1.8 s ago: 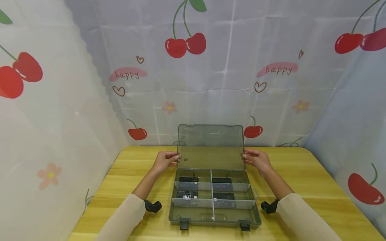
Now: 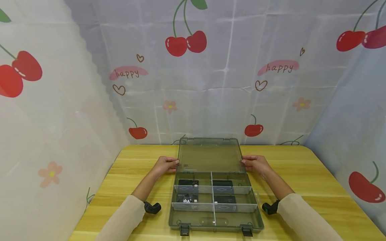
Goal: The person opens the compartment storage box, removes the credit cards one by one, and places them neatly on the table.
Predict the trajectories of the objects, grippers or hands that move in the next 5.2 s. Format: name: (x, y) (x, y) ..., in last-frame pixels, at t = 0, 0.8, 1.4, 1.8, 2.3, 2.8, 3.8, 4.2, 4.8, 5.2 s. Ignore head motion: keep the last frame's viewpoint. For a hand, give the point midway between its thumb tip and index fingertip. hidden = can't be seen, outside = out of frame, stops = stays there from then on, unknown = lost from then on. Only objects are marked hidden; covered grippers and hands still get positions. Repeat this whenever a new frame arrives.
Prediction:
left hand: (180, 161) (180, 162) (178, 163) (175, 166) (174, 176) (174, 181) (177, 183) stops
right hand: (244, 159) (243, 161) (243, 161) (243, 161) (244, 161) (243, 161) (248, 162) (249, 160) (245, 163) (242, 167)

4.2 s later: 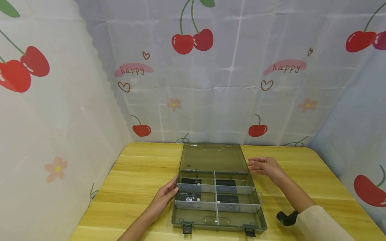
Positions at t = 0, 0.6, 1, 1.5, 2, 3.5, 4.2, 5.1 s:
right hand: (252, 161) (248, 163) (246, 167) (240, 173) (238, 175) (237, 175) (236, 177) (234, 177)

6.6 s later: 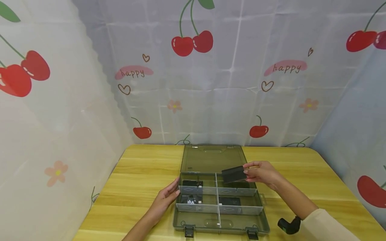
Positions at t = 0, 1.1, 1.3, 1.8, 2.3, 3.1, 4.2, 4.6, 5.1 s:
plain black card: (234, 174) (247, 163) (249, 162) (256, 162) (261, 162) (265, 167) stops
right hand: (245, 169) (259, 159) (261, 159) (266, 158) (271, 160) (276, 166) unknown

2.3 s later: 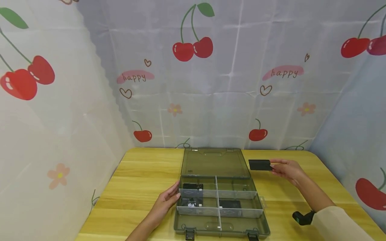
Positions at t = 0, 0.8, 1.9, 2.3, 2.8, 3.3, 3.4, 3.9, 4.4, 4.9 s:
plain black card: (261, 165) (265, 170) stops

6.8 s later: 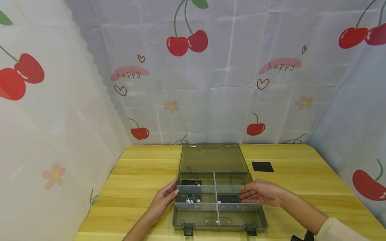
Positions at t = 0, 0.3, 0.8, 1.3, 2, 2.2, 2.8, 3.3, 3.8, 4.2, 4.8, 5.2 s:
black credit card with chip: (229, 202) (228, 202) (229, 202) (228, 201) (229, 199) (228, 198) (228, 196) (228, 196) (228, 194) (231, 188) (236, 175) (239, 170)
right hand: (242, 191) (242, 190) (242, 191) (241, 191) (240, 190) (238, 190) (234, 189) (232, 191) (235, 188) (239, 180) (245, 167) (249, 163)

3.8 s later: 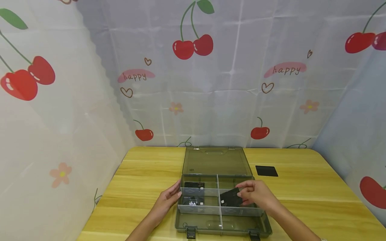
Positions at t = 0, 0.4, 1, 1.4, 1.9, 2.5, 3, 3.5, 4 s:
black credit card with chip: (232, 197) (234, 191) (239, 178) (242, 174) (247, 167) (257, 160) (264, 157) (270, 157) (273, 157)
right hand: (238, 191) (243, 184) (249, 171) (253, 167) (259, 161) (268, 155) (276, 154) (282, 154) (284, 156)

